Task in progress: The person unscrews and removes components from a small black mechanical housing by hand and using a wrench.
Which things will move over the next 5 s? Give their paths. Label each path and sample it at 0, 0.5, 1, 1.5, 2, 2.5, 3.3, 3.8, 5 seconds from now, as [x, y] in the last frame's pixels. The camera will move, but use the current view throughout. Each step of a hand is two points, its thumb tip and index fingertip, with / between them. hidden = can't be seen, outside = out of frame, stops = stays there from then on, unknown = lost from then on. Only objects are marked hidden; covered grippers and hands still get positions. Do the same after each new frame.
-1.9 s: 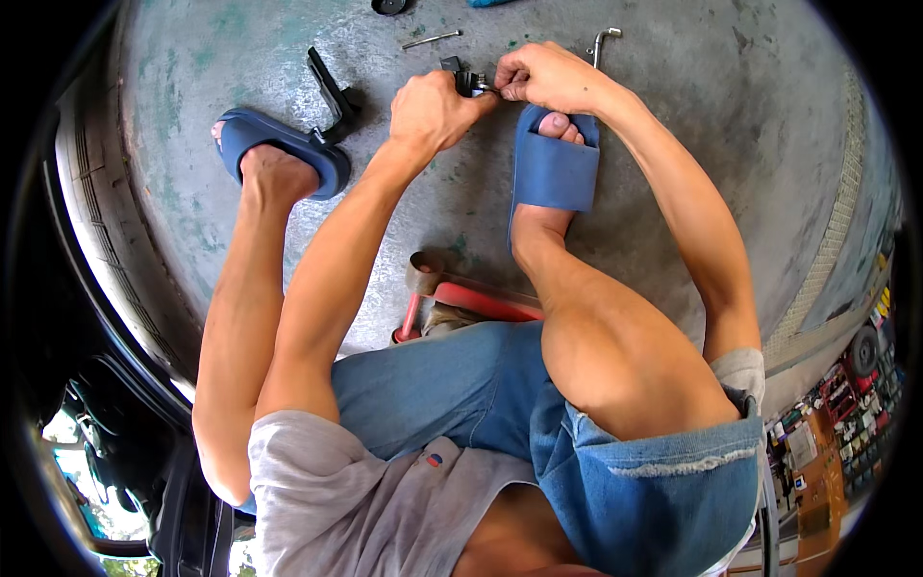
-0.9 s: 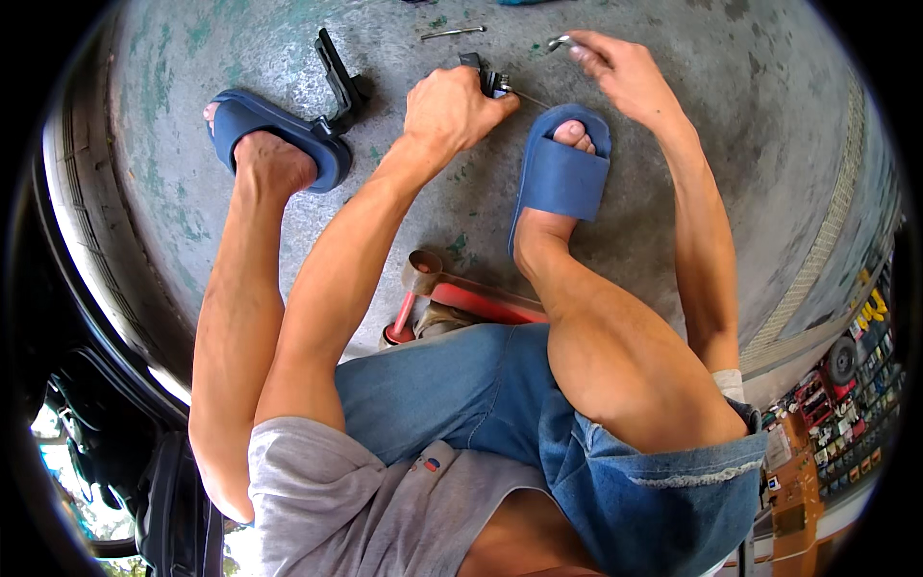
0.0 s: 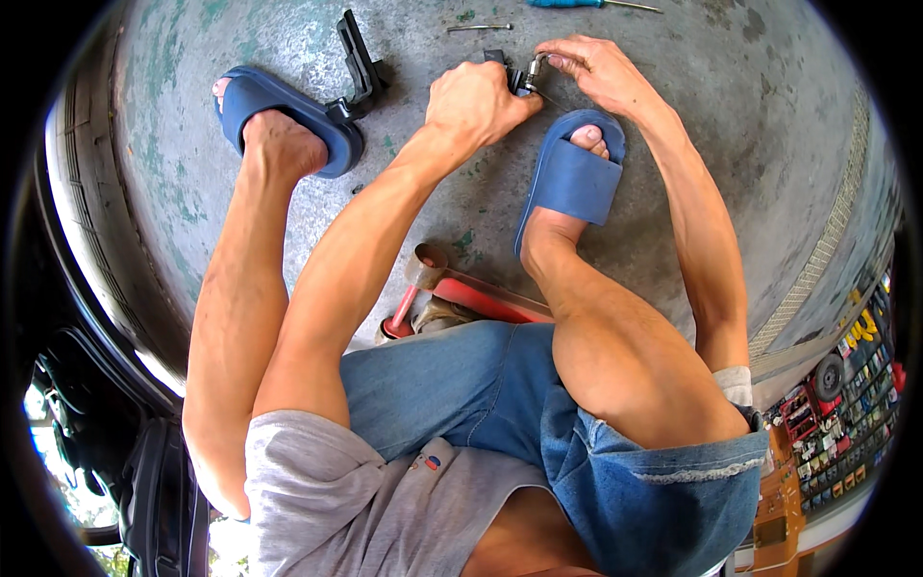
right hand: [550, 62]/[536, 47] [547, 67]/[538, 58] [551, 64]/[538, 51] [552, 69]/[545, 57] [578, 78]/[580, 79] [591, 90]/[587, 83] [583, 91]/[579, 87] [577, 68]/[572, 66] [553, 70]/[542, 57]

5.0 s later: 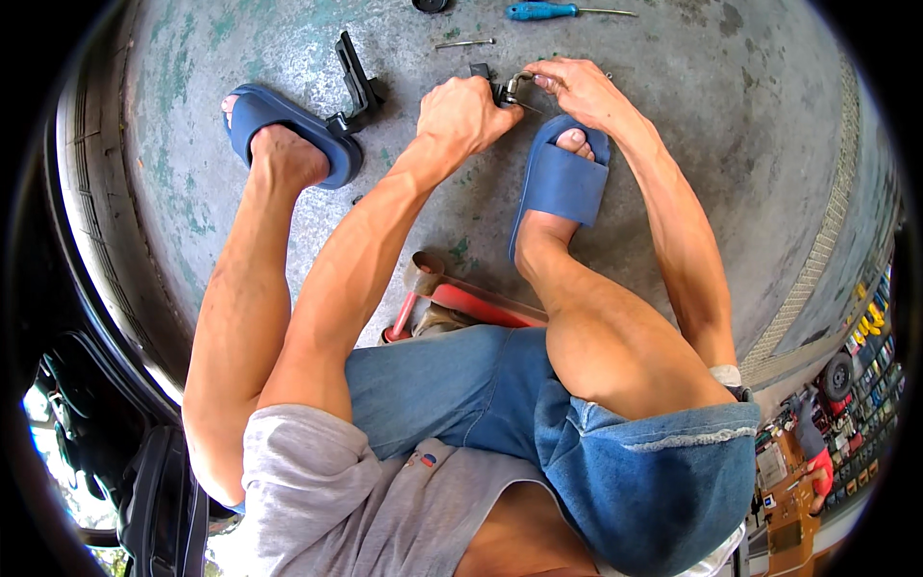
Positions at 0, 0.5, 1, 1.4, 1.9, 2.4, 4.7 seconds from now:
right hand: [538, 80]/[527, 68] [531, 81]/[522, 71] [526, 82]/[536, 89] [534, 82]/[536, 78] [529, 83]/[538, 82] [531, 81]/[544, 89] [527, 80]/[525, 74]

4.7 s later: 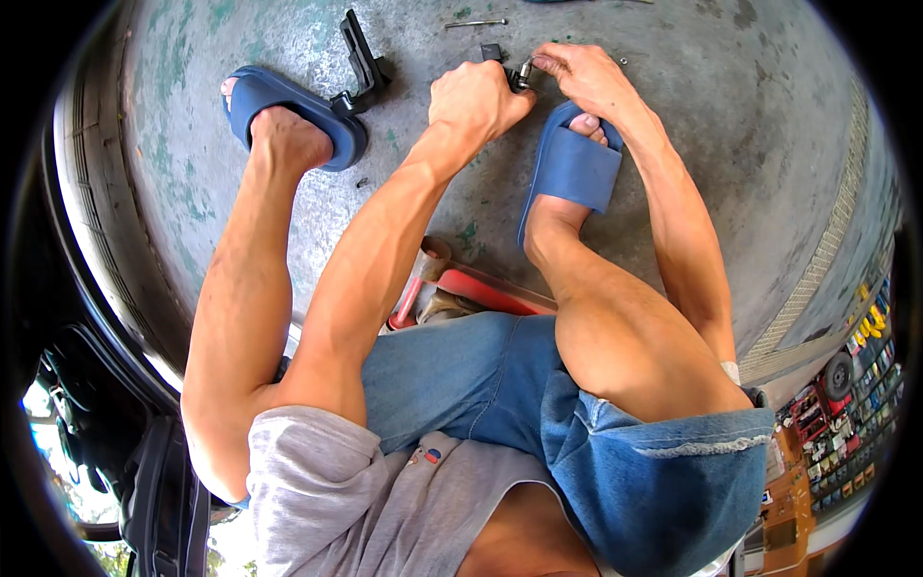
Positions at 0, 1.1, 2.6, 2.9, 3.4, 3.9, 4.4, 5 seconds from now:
small black mechanical housing: [512, 79] [517, 78] [512, 80] [513, 79] [492, 57] [499, 61] [507, 80] [505, 98]
L-shaped chrome socket wrench: [555, 62] [549, 66] [590, 53] stops
thin flat metal spanner: hidden hidden [547, 92] [535, 88] [537, 70] [530, 63] [525, 83] [523, 105]
left hand: [526, 98]/[492, 96] [517, 101]/[499, 97] [531, 97]/[492, 96] [530, 97]/[493, 97] [522, 79]/[480, 82] [524, 85]/[485, 90] [521, 98]/[485, 97] [519, 116]/[479, 113]
right hand: [539, 62]/[536, 56] [550, 75]/[564, 80] [564, 50]/[562, 35] [549, 104]/[543, 87] [567, 87]/[545, 63] [553, 79]/[536, 59] [547, 96]/[538, 81] [540, 114]/[542, 109]

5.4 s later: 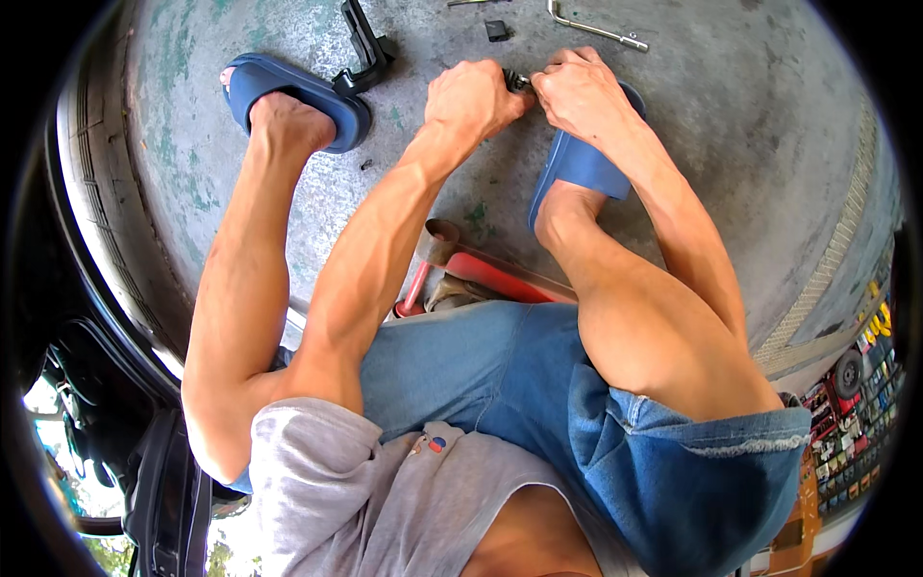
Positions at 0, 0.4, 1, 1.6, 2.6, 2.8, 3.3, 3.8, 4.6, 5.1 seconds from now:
L-shaped chrome socket wrench: [597, 30] [589, 29] [565, 50] [567, 66] [575, 73] [573, 99] [578, 98] [570, 100] [563, 64] [566, 69]
right hand: [548, 93]/[546, 89] [587, 47]/[572, 20] [551, 48]/[548, 39] [551, 61]/[545, 55] [546, 63]/[547, 64] [530, 83]/[529, 88] [559, 78]/[553, 67] [574, 102]/[565, 91] [558, 65]/[544, 60] [564, 67]/[545, 59]

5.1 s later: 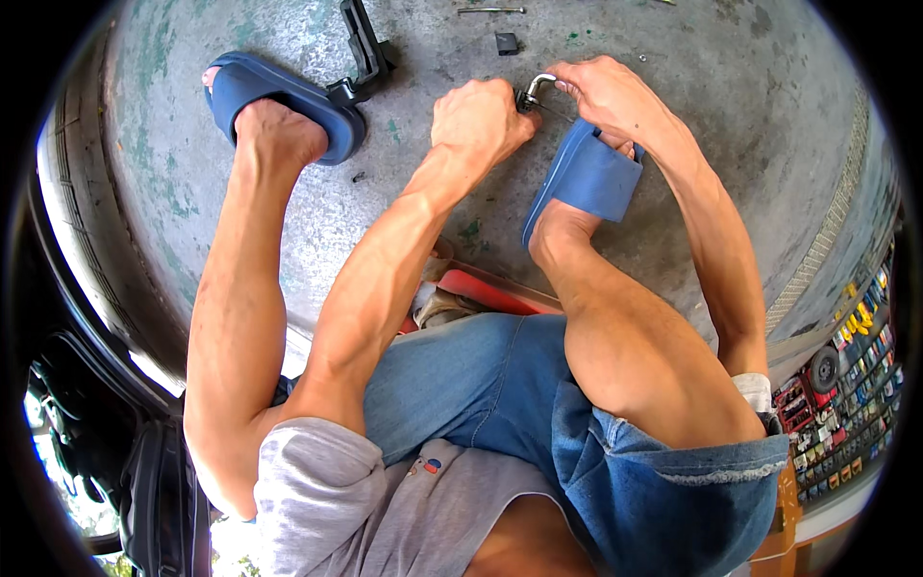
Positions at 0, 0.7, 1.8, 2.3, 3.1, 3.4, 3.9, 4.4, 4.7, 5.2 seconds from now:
L-shaped chrome socket wrench: [575, 89] [560, 109] [522, 135] [605, 122] [602, 160] [572, 116] [579, 91] [570, 101] [554, 104] [564, 116]
left hand: [531, 120]/[499, 118] [537, 123]/[504, 119] [548, 123]/[516, 118] [531, 120]/[498, 118] [552, 117]/[515, 116] stops
right hand: [572, 85]/[553, 75] [560, 89]/[549, 81] [531, 75]/[522, 73] [550, 70]/[544, 58] [570, 74]/[554, 61] [571, 78]/[552, 64] [568, 76]/[551, 63] [561, 73]/[552, 63] [559, 76]/[550, 66] [569, 81]/[556, 73]

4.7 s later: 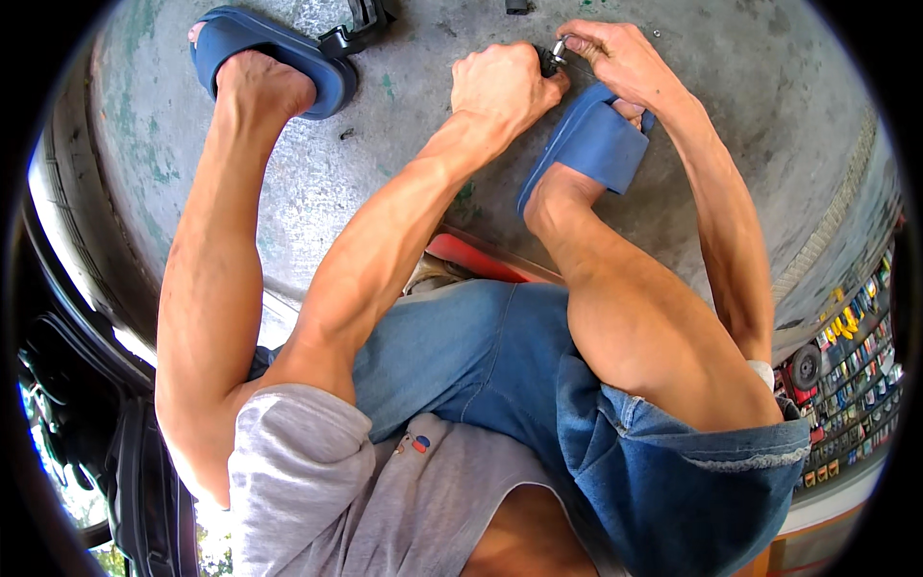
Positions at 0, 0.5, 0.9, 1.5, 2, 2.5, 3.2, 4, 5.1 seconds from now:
small black mechanical housing: [544, 61] [548, 62] [548, 63] [548, 64] [535, 62] [527, 49] [749, 90] hidden hidden
L-shaped chrome socket wrench: [591, 48] [600, 58] [596, 60] [605, 66] [654, 88] [708, 90] [706, 138] stops
thin flat metal spanner: [578, 75] [578, 75] [578, 75] [578, 75] [578, 75] [578, 75] [527, 60] hidden hidden
left hand: [562, 82]/[523, 83] [564, 84]/[524, 80] [559, 84]/[524, 84] [553, 84]/[524, 84] [551, 84]/[516, 80] [544, 75]/[501, 65] [771, 264]/[692, 79] unknown
right hand: [571, 42]/[561, 32] [581, 47]/[567, 39] [579, 48]/[572, 42] [579, 50]/[569, 40] [560, 48]/[562, 47] [603, 15]/[601, 0] [537, 41]/[531, 30] unknown

